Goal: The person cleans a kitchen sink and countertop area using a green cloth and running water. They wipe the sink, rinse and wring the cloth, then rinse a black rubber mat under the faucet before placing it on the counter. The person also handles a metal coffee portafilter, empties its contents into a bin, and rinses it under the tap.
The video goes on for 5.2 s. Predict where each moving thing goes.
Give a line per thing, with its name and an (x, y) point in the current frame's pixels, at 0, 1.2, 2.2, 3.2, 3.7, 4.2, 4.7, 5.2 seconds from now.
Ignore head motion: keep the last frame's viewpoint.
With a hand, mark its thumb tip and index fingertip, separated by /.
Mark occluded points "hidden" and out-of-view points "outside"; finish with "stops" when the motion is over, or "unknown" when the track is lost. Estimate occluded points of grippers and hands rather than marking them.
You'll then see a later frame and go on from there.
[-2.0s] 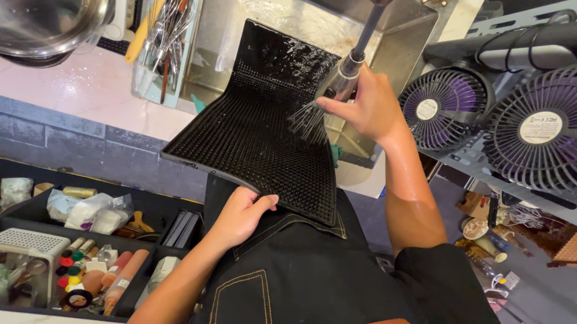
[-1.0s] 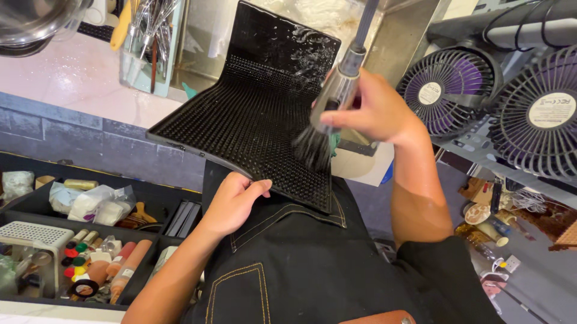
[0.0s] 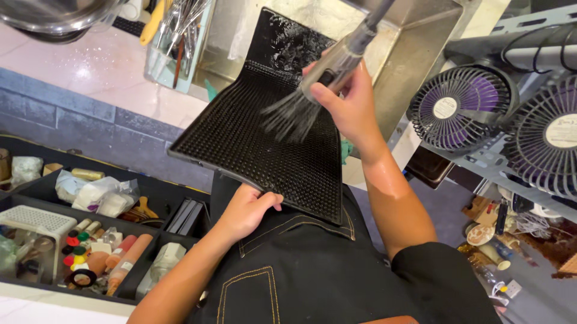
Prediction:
black rubber bar mat: (275, 121) (272, 154) (227, 118) (205, 110) (213, 94) (220, 70) (170, 105) (173, 94)
pull-out faucet spray head: (335, 67) (340, 67) (372, 12) stops
left hand: (278, 197)/(280, 201) (277, 243)/(275, 236) (202, 197)/(216, 112) (42, 111)/outside (53, 114)/(85, 112) outside/(3, 78) outside outside
right hand: (313, 86)/(327, 54) (317, 85)/(332, 63) (307, 71)/(297, 75) (337, 75)/(323, 80) (365, 72)/(362, 73) (399, 86)/(401, 81) (350, 76)/(345, 81) (348, 95)/(345, 104)

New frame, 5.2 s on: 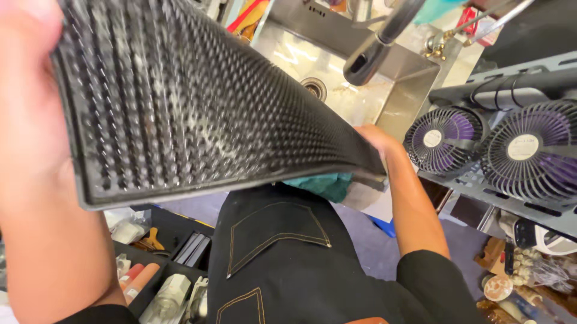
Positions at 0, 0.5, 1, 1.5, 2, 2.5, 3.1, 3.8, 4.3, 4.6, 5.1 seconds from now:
black rubber bar mat: (216, 117) (258, 165) (84, 174) outside outside outside outside outside outside stops
left hand: (84, 56)/(81, 70) (95, 160)/(101, 151) outside outside outside outside outside outside outside outside outside
right hand: (352, 131)/(350, 139) (312, 175)/(324, 160) (78, 191)/(71, 165) outside outside outside outside outside outside outside outside

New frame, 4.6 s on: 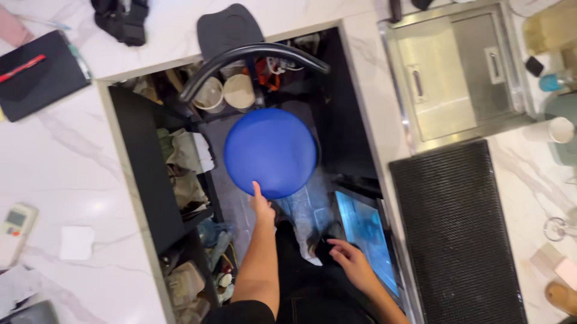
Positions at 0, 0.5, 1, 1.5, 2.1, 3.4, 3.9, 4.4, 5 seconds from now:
blue stool with black backrest: (270, 153) (226, 180) (218, 195) (213, 184) (214, 186) (230, 178) stops
metal portafilter with black handle: (395, 9) (395, 9) (395, 9) outside (347, 84) (267, 76) (270, 82) (266, 76) (266, 79)
round black coffee knock box: hidden hidden hidden hidden hidden hidden hidden (268, 87) (278, 110)
left hand: (253, 178)/(258, 180) (200, 205)/(208, 201) (211, 215)/(214, 226) (265, 177)/(252, 167) (182, 112)/(173, 118) (286, 129)/(283, 120) (276, 101)/(267, 100) (265, 85)/(267, 87) (275, 120)/(266, 118)
right hand: (333, 253)/(329, 242) (320, 230)/(315, 219) (331, 120)/(327, 111) (384, 1)/(395, 0) (364, 115)/(361, 118) (276, 86)/(279, 89) (277, 93)/(278, 90) (275, 88)/(277, 81) (277, 90)/(278, 83)

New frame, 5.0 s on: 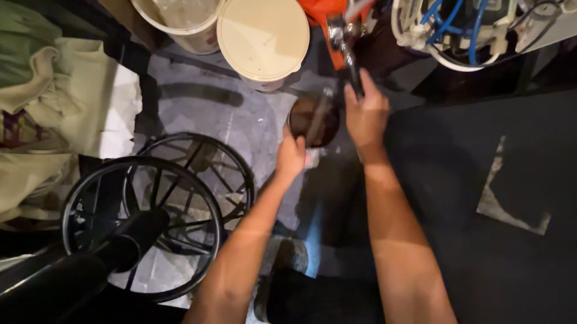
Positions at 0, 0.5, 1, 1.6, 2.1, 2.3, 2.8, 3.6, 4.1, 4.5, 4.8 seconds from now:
metal portafilter with black handle: (343, 43) (289, 140) (283, 155) (281, 153) (288, 157) (302, 147) (301, 138) (305, 135) outside hidden hidden
round black coffee knock box: (314, 121) (286, 161) (282, 150) (280, 149) (283, 149) (281, 151) (281, 148) (284, 169) outside outside hidden
left hand: (298, 137)/(284, 122) (271, 174)/(264, 157) (261, 168)/(263, 159) (261, 169)/(263, 161) (261, 170)/(263, 163) (269, 168)/(260, 155) (268, 166)/(259, 152) (267, 178)/(265, 165) outside/(257, 289) unknown
right hand: (347, 87)/(359, 72) (309, 164)/(315, 153) (307, 182)/(311, 171) (301, 182)/(305, 169) (297, 183)/(302, 174) (312, 175)/(305, 173) (317, 169)/(310, 175) (318, 173)/(304, 164) (356, 305)/(354, 284) unknown

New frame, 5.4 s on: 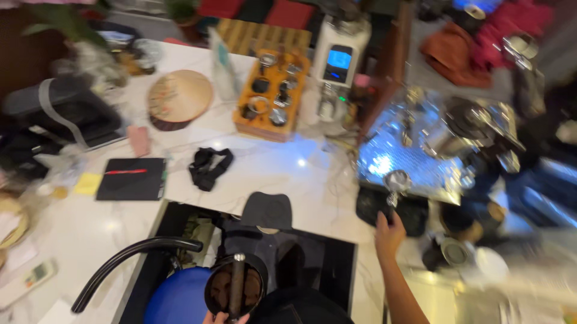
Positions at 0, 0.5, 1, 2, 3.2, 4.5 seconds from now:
metal portafilter with black handle: (396, 189) (403, 166) (411, 161) hidden hidden hidden
round black coffee knock box: (235, 288) (243, 278) (236, 285) outside outside hidden
left hand: (227, 294)/(225, 278) (230, 289)/(226, 270) (226, 297)/(223, 278) outside outside outside
right hand: (380, 209)/(380, 210) (394, 175)/(400, 177) (386, 190)/(413, 182) outside outside outside

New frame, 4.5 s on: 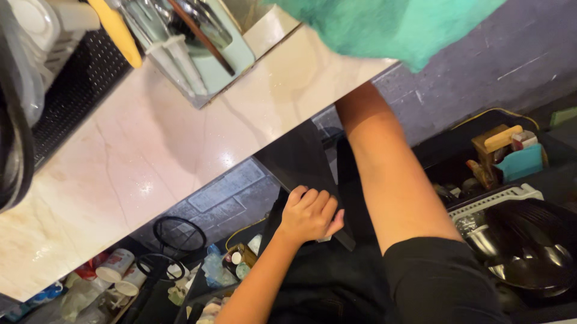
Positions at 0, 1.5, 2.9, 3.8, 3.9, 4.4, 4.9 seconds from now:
round black coffee knock box: hidden hidden outside (358, 75) (367, 79) (361, 94) (358, 106)
dark cabinet door: (302, 171) (298, 169) (317, 193) stops
trash bin with black liner: hidden hidden (291, 37) (361, 74) (363, 73) (357, 80) (356, 107)
left hand: (341, 207)/(330, 204) (341, 205)/(328, 201) (298, 35)/(296, 35) (326, 96)/(326, 98) (330, 97)/(330, 99) (322, 105)/(316, 105) (372, 115)/(339, 98)
right hand: (317, 40)/(326, 36) (346, 19)/(346, 22) outside (368, 70)/(342, 58) (377, 77)/(353, 67) (382, 95)/(356, 96) (381, 101)/(354, 108)

